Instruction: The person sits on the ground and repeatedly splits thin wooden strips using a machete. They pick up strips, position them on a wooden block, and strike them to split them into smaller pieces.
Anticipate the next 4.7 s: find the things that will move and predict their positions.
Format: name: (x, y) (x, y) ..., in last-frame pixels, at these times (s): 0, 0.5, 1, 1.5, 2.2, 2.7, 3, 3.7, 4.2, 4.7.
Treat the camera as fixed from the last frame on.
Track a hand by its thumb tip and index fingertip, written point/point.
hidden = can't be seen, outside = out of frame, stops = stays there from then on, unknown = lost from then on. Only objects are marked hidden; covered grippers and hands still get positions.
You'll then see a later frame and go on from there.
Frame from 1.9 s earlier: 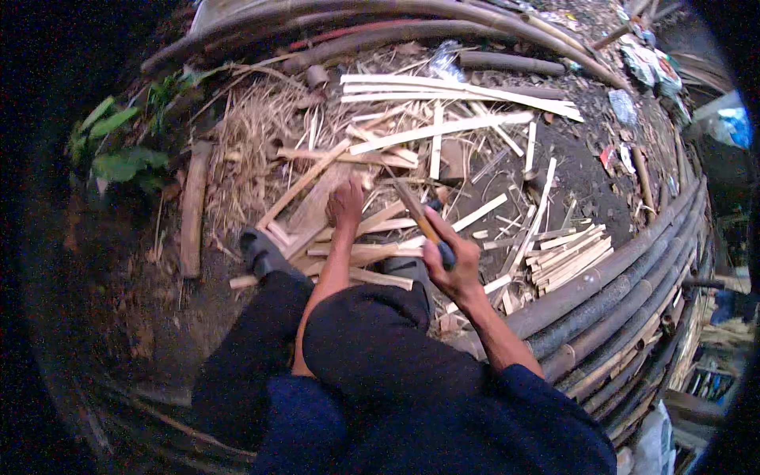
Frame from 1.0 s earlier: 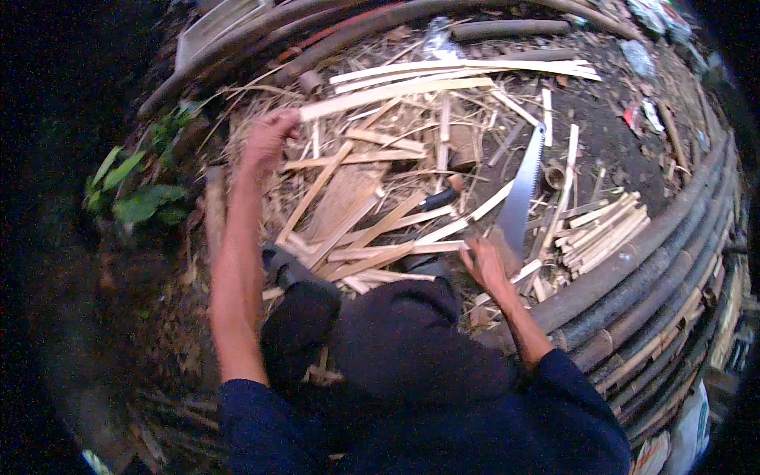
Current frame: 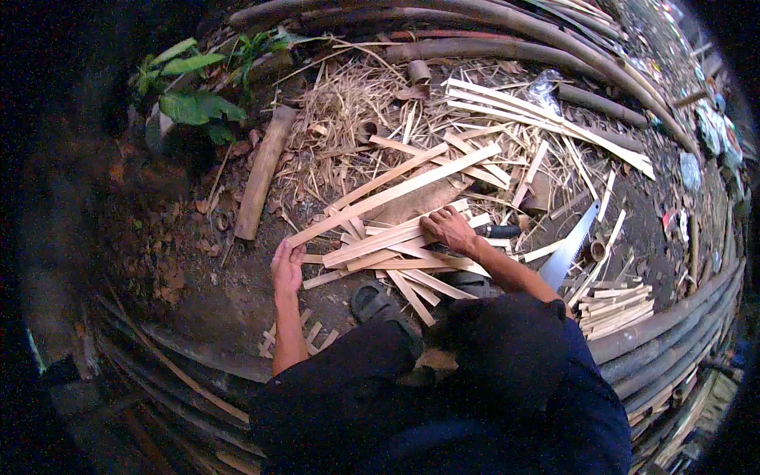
hand saw with wooden handle: (570, 249) (570, 249) (570, 249) (570, 249) (570, 249) (570, 249) (570, 249) (562, 264) (570, 271) (492, 242)
flat bamboo strip: (398, 190) (370, 198) (355, 196) (390, 191) (473, 182) (511, 165) (491, 175) (493, 197) (458, 198) (460, 199)
short flat bamboo strip: (392, 236) (356, 221) (341, 214) (351, 216) hidden hidden hidden hidden hidden hidden
left hand: (289, 244)/(289, 238) (291, 247)/(293, 242) (289, 243)/(290, 238) (288, 250)/(286, 247) (433, 184)/(423, 189) (463, 166)/(454, 169) (461, 180)/(445, 171) (456, 189)/(448, 197) (449, 185)/(441, 186) (460, 181)/(456, 183)
right hand: (435, 234)/(426, 221) (427, 215)/(413, 195) (399, 198)/(382, 189) (392, 199)/(374, 194) (396, 232)/(374, 225) (397, 201)/(401, 210) (406, 233)/(411, 213) (514, 309)/(526, 299) (565, 329)/(577, 314) (512, 320)/(523, 290)

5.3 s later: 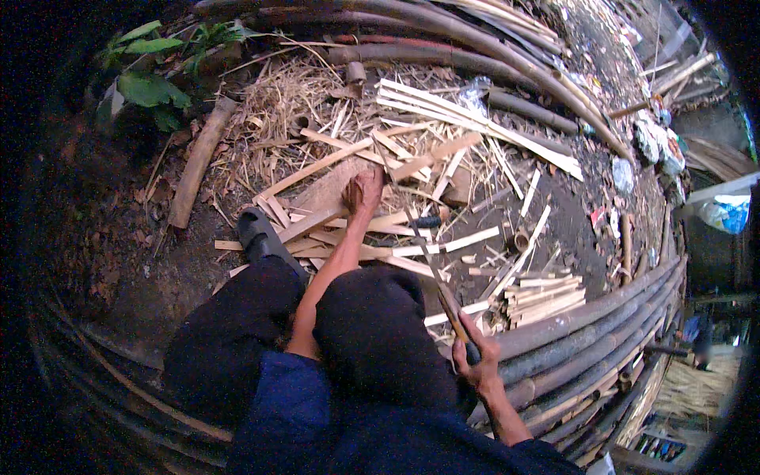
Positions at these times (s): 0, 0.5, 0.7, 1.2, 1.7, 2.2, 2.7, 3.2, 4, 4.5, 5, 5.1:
hand saw with wooden handle: (437, 275) (410, 222) (407, 210) (423, 241) (479, 224) (490, 252) (471, 229) stops
flat bamboo strip: (382, 180) (377, 178) (370, 161) (351, 154) (315, 223) (330, 231) (330, 231) (330, 231) (314, 244) (295, 209) (284, 206) (285, 206)
long pale bamboo strip: (487, 121) (487, 121) (487, 121) (487, 121) (487, 121) (487, 121) (487, 121) (464, 125) (361, 213) (353, 202) stops
left hand: (381, 167)/(370, 174) (369, 172)/(363, 171) (370, 157)/(362, 163) (348, 143)/(342, 156) (372, 176)/(362, 182) (381, 147)/(379, 133) (257, 173)/(259, 169) (231, 242)/(234, 244) (215, 230)/(217, 230) (219, 229)/(216, 228) stops
right hand: (455, 330)/(461, 299) (437, 286)/(439, 258) (434, 289)/(440, 259) (453, 321)/(460, 291) (467, 264)/(482, 241) (444, 298)/(463, 277) (448, 144)/(449, 140) (434, 108)/(434, 102) (340, 243)/(334, 233) (322, 219)/(301, 204) (297, 209)/(278, 195) (297, 209)/(277, 197)

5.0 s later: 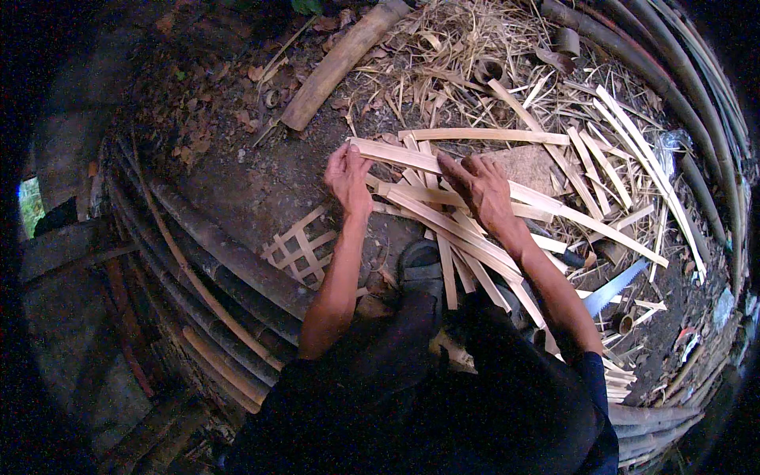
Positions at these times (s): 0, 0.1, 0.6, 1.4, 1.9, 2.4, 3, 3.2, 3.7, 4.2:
hand saw with wooden handle: (609, 291) (609, 291) (609, 291) (609, 291) (585, 303) (604, 348) (560, 310) (553, 285) (557, 279) (554, 308)
flat bamboo strip: (445, 167) (446, 168) (451, 175) (500, 223) (531, 257) stops
long pale bamboo strip: (522, 195) (524, 196) (533, 200) (632, 239) (591, 164) (609, 181) (606, 182) (601, 178) (606, 185) (605, 187)
left hand: (353, 148)/(350, 144) (352, 148)/(350, 144) (350, 151)/(347, 148) (573, 238)/(569, 210) (544, 195)/(540, 176) (542, 183)/(527, 187) (547, 182)/(538, 184) (538, 177)/(533, 178) (537, 189)/(535, 186) (533, 184)/(527, 182)
right hand: (460, 180)/(444, 153) (459, 179)/(443, 153) (459, 185)/(441, 159) (441, 198)/(437, 176) (525, 335)/(541, 324) (561, 385)/(565, 386) (544, 353)/(572, 336) (531, 363)/(557, 345) (536, 360)/(561, 341) (529, 380)/(553, 365)

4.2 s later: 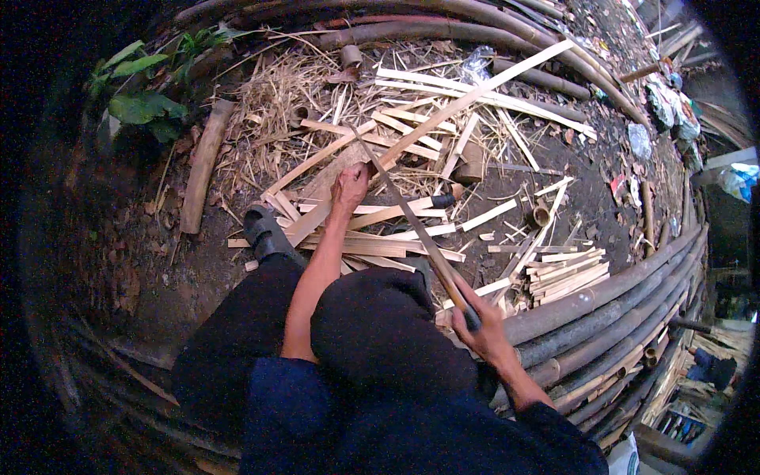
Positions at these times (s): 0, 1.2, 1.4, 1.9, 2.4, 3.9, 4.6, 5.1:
hand saw with wooden handle: (416, 226) (509, 242) (513, 231) stops
long pale bamboo strip: (422, 131) (343, 204) (343, 204) (340, 206) (303, 195) (283, 199) hidden hidden
flat bamboo strip piece: hidden (466, 130) (395, 89) (307, 190) (285, 219) (368, 170) (377, 149) (358, 139)
left hand: (365, 169)/(365, 172) (377, 119)/(374, 123) (272, 36)/(273, 47) (184, 196)/(191, 197) (214, 238)/(211, 239) (210, 230)/(205, 226) (380, 158)/(366, 164) (368, 156)/(362, 160)
right hand: (451, 296)/(454, 266) (452, 284)/(465, 265) (411, 228)/(412, 212) (369, 217)/(360, 207) (365, 208)/(350, 185) (308, 192)/(282, 183) (310, 223)/(282, 211) (317, 196)/(322, 203)

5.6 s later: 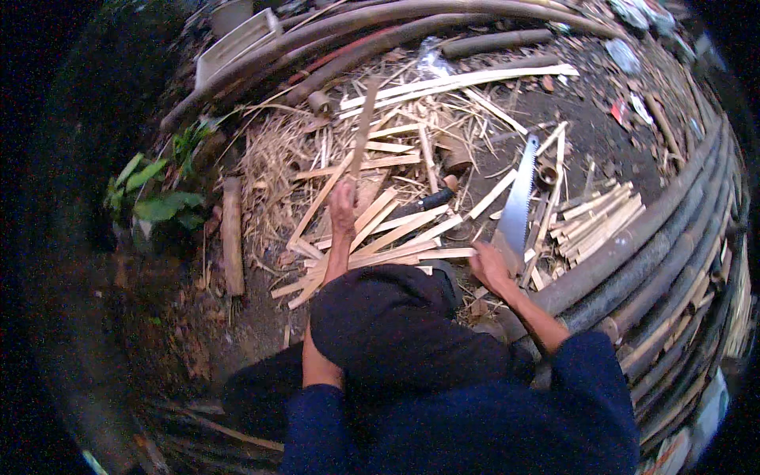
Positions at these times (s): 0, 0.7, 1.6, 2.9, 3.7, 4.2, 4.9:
hand saw with wooden handle: (518, 208) (561, 226) (437, 222) (473, 183) (495, 161) stops
flat bamboo strip piece: (354, 172) (380, 166) (371, 182) (350, 253) (365, 219) (365, 219) (372, 227)
long pale bamboo strip: (457, 84) (457, 84) (457, 84) (457, 84) (457, 84) (449, 94) (360, 193)
left hand: (352, 185)/(355, 190) (368, 183)/(371, 182) (375, 176)/(377, 174) (388, 189)/(386, 192) (273, 156)/(272, 148) (292, 246)/(296, 241) (269, 271)/(264, 274)
right hand: (466, 259)/(466, 242) (539, 274)/(550, 261) (488, 290)/(478, 259) (484, 228)/(489, 194) (436, 166)/(437, 156) (384, 111)/(381, 105) (375, 239)/(363, 238)

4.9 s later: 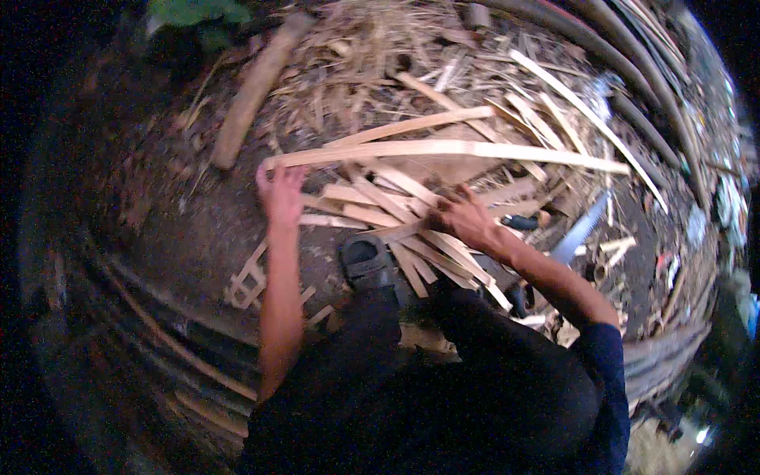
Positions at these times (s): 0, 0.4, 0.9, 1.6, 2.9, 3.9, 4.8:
hand saw with wooden handle: (576, 237) (576, 237) (576, 237) (576, 237) (561, 246) (580, 277) (506, 229)
flat bamboo strip piece: (457, 214) (447, 216) (382, 145) (357, 157) hidden hidden hidden
long pale bamboo strip: (451, 148) (442, 153) (437, 153) (451, 152) (529, 124) (551, 146) (545, 148)
left hand: (279, 165)/(268, 161) (281, 171)/(273, 169) (284, 171)/(285, 168) (280, 172)/(276, 170) (459, 158)/(450, 149) (483, 156)/(476, 153) (475, 166)/(471, 166)
right hand: (441, 219)/(428, 206) (464, 201)/(463, 198) (437, 161)/(428, 136) (396, 165)/(383, 144) (501, 297)/(516, 279) (571, 356)/(601, 321) (507, 278)/(528, 245)

